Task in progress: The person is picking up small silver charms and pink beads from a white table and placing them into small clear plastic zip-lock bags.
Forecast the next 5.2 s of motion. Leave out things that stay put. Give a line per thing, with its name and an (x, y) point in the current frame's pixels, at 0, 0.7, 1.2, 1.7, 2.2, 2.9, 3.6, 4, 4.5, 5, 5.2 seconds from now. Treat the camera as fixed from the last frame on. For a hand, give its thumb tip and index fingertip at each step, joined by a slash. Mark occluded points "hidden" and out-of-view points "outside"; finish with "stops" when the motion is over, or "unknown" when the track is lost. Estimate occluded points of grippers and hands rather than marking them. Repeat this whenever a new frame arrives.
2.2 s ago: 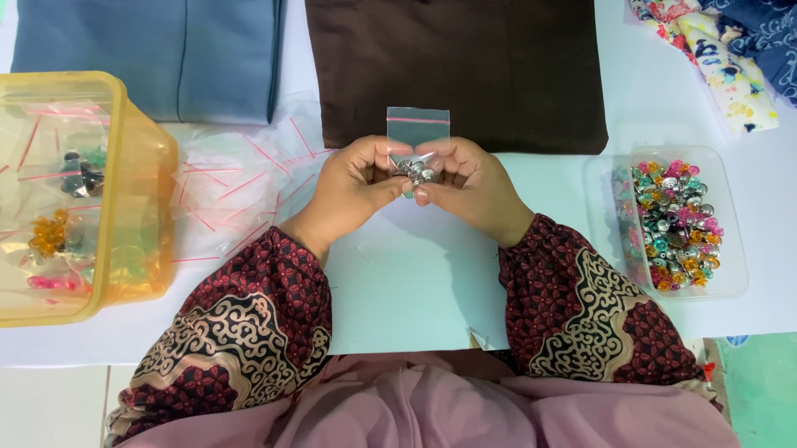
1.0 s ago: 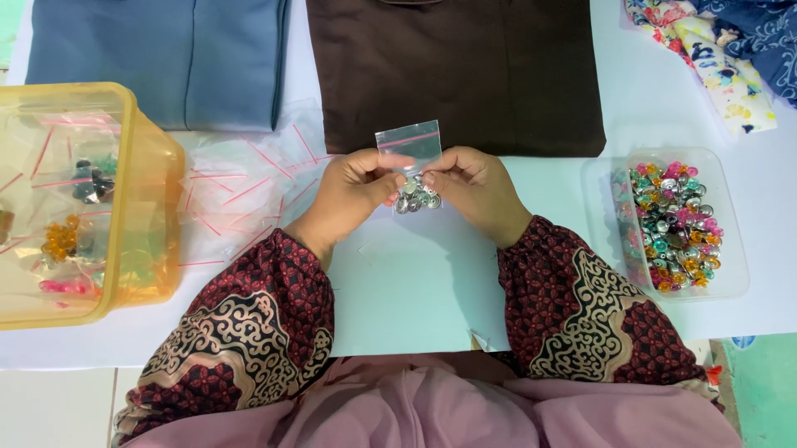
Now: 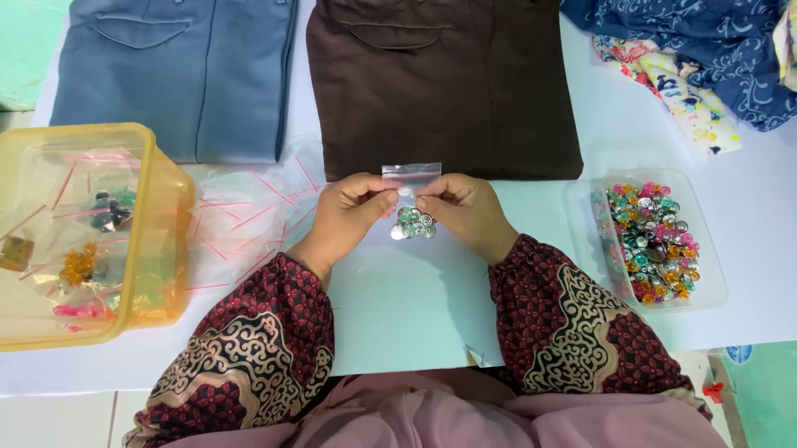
small zip-lock bag of silver charms: (412, 202) (409, 200) (418, 191) (418, 185) (407, 185) (413, 174) (401, 190) (411, 192) (422, 205) stops
left hand: (396, 196)/(398, 186) (396, 200)/(398, 187) (378, 179)/(377, 161) (423, 213)/(415, 200) (396, 194)/(398, 186) (394, 198)/(394, 185) (399, 202)/(395, 181) (382, 185)/(382, 173) (381, 193)/(383, 192) (387, 189)/(392, 182) (374, 183)/(381, 179)
right hand: (418, 203)/(414, 194) (428, 188)/(423, 188) (436, 182)/(432, 179) (403, 223)/(405, 202) (416, 198)/(415, 195) (415, 197)/(418, 179) (406, 216)/(411, 181) (421, 202)/(424, 157) (435, 199)/(445, 162) (434, 182)/(441, 151) (428, 191)/(432, 160)

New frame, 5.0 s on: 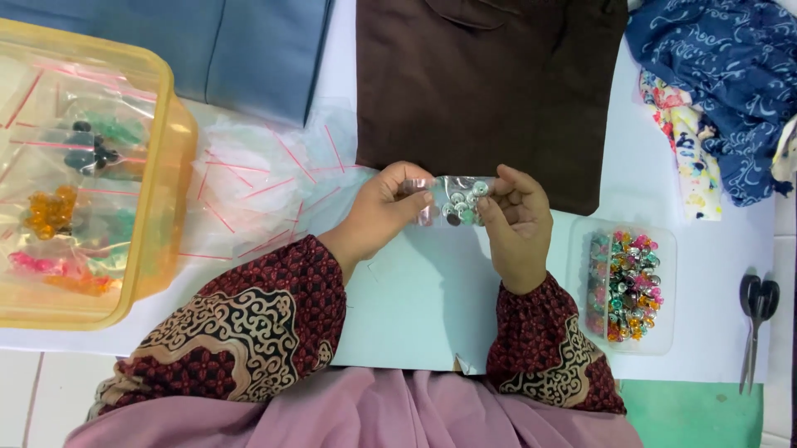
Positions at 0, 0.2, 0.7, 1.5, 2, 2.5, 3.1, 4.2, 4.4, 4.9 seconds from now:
small zip-lock bag of silver charms: (450, 202) (446, 202) (434, 192) (487, 194) (390, 261) (94, 252) (94, 252) hidden hidden hidden
left hand: (434, 195)/(439, 188) (419, 182)/(427, 179) (434, 215)/(425, 158) (452, 237)/(467, 191) (327, 340)/(308, 301) (16, 416)/outside (362, 355)/(369, 326) (582, 344)/(605, 329) (575, 328)/(614, 315) (561, 327)/(609, 317)
right hand: (484, 200)/(501, 171) (472, 205)/(486, 175) (449, 213)/(464, 184) (474, 219)/(474, 207) (366, 284)/(372, 290) (178, 237)/(163, 193) (359, 297)/(348, 296) (677, 348)/(664, 333) (653, 352)/(631, 344) (654, 301)/(633, 282)

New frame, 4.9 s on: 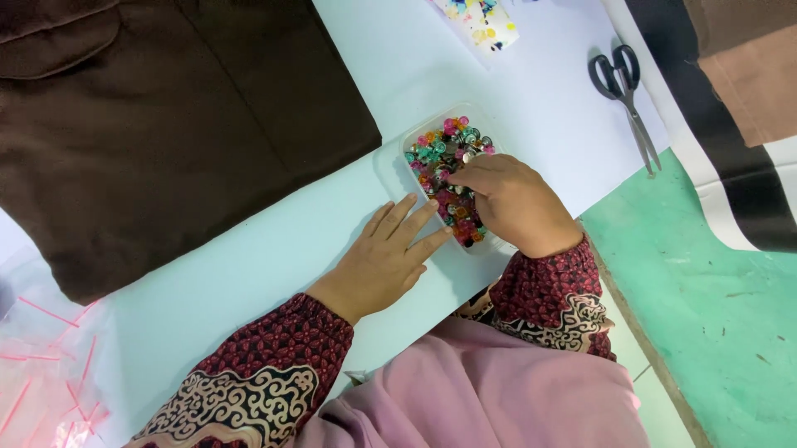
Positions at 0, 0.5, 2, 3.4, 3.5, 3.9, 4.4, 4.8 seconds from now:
right hand: (476, 184)/(447, 180) (488, 200)/(472, 186) (481, 198)/(474, 178) (449, 182)/(439, 167) (450, 179)/(437, 163) (455, 190)/(443, 184) (467, 235)/(453, 233) (469, 260)/(459, 260)

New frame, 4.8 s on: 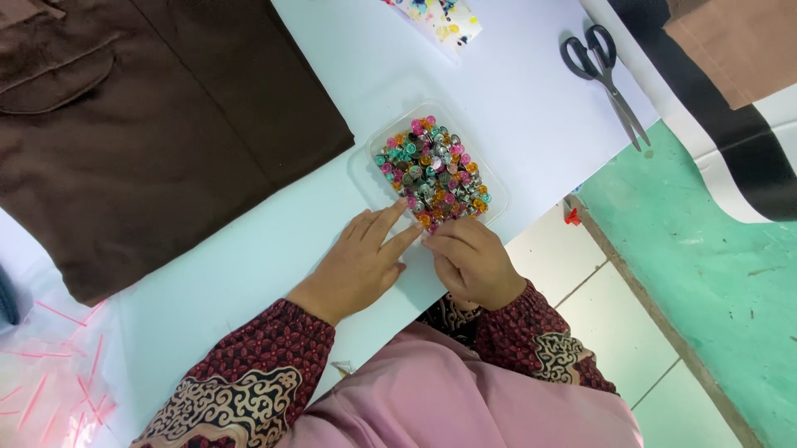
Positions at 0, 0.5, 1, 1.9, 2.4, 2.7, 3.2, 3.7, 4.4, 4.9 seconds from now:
pink bead: hidden hidden hidden hidden hidden (434, 209) (261, 289) (256, 277) (256, 273) (256, 270)
pink bead: hidden hidden hidden hidden hidden (443, 209) (352, 243) (266, 275) stops
left hand: (402, 262)/(424, 225) (401, 261)/(422, 223) (398, 261)/(421, 224) (396, 261)/(421, 224) (397, 261)/(420, 226) (398, 255)/(408, 228) (263, 296)/(260, 287) (254, 276)/(251, 268) (299, 299)/(300, 285) (413, 231)/(416, 221)
right hand: (436, 240)/(424, 240) (460, 175)/(446, 168) (450, 173)/(435, 170) (464, 187)/(447, 179) (443, 211)/(435, 201) (438, 208)/(427, 200) (270, 294)/(266, 294) (262, 281)/(259, 271) (344, 280)/(337, 272) (483, 207)/(477, 201)

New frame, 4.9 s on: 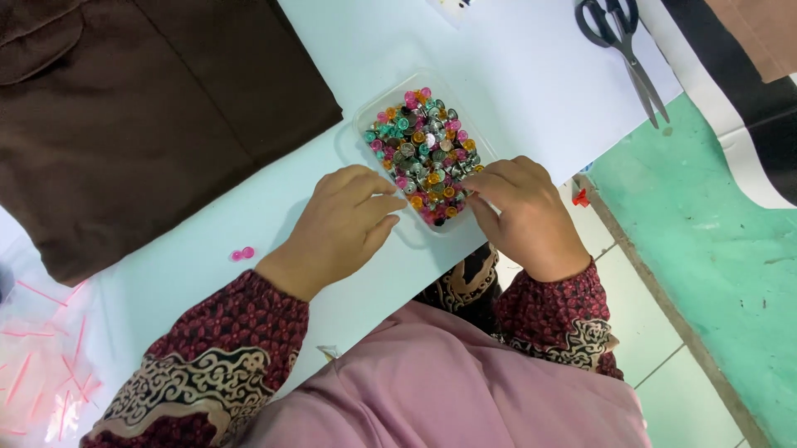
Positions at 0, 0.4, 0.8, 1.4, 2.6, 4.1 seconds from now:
pink bead: hidden hidden hidden (444, 184) (250, 240) (256, 242)
left hand: (396, 216)/(399, 206) (413, 190)/(400, 183) (395, 181)/(399, 189) (409, 187)/(429, 168) (225, 258)/(225, 255) (220, 362)/(202, 338)
right hand: (470, 191)/(464, 184) (470, 188)/(467, 183) (460, 188)/(463, 184) (451, 183)/(442, 176) (246, 240)/(240, 236) (271, 302)/(257, 295)

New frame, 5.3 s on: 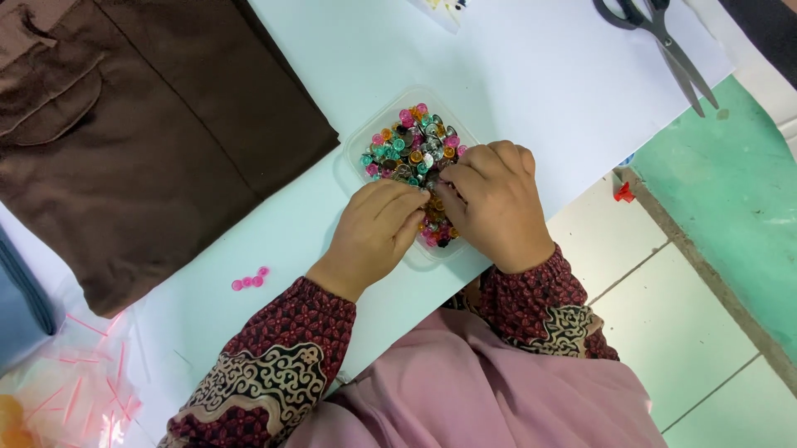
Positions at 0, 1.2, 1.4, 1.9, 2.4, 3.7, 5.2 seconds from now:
pink bead: hidden (447, 145) (445, 145) (415, 214) (246, 301) hidden (269, 286)
left hand: (424, 210)/(429, 195) (426, 210)/(424, 200) (425, 208)/(424, 199) (374, 300)/(372, 297) (245, 312)/(240, 311) (316, 325)/(310, 310) (437, 233)/(439, 223)
right hand: (442, 183)/(446, 177) (457, 148)/(446, 136) (452, 149)/(446, 139) (411, 210)/(411, 208) (247, 296)/(239, 297) (304, 314)/(302, 313) (470, 216)/(468, 216)

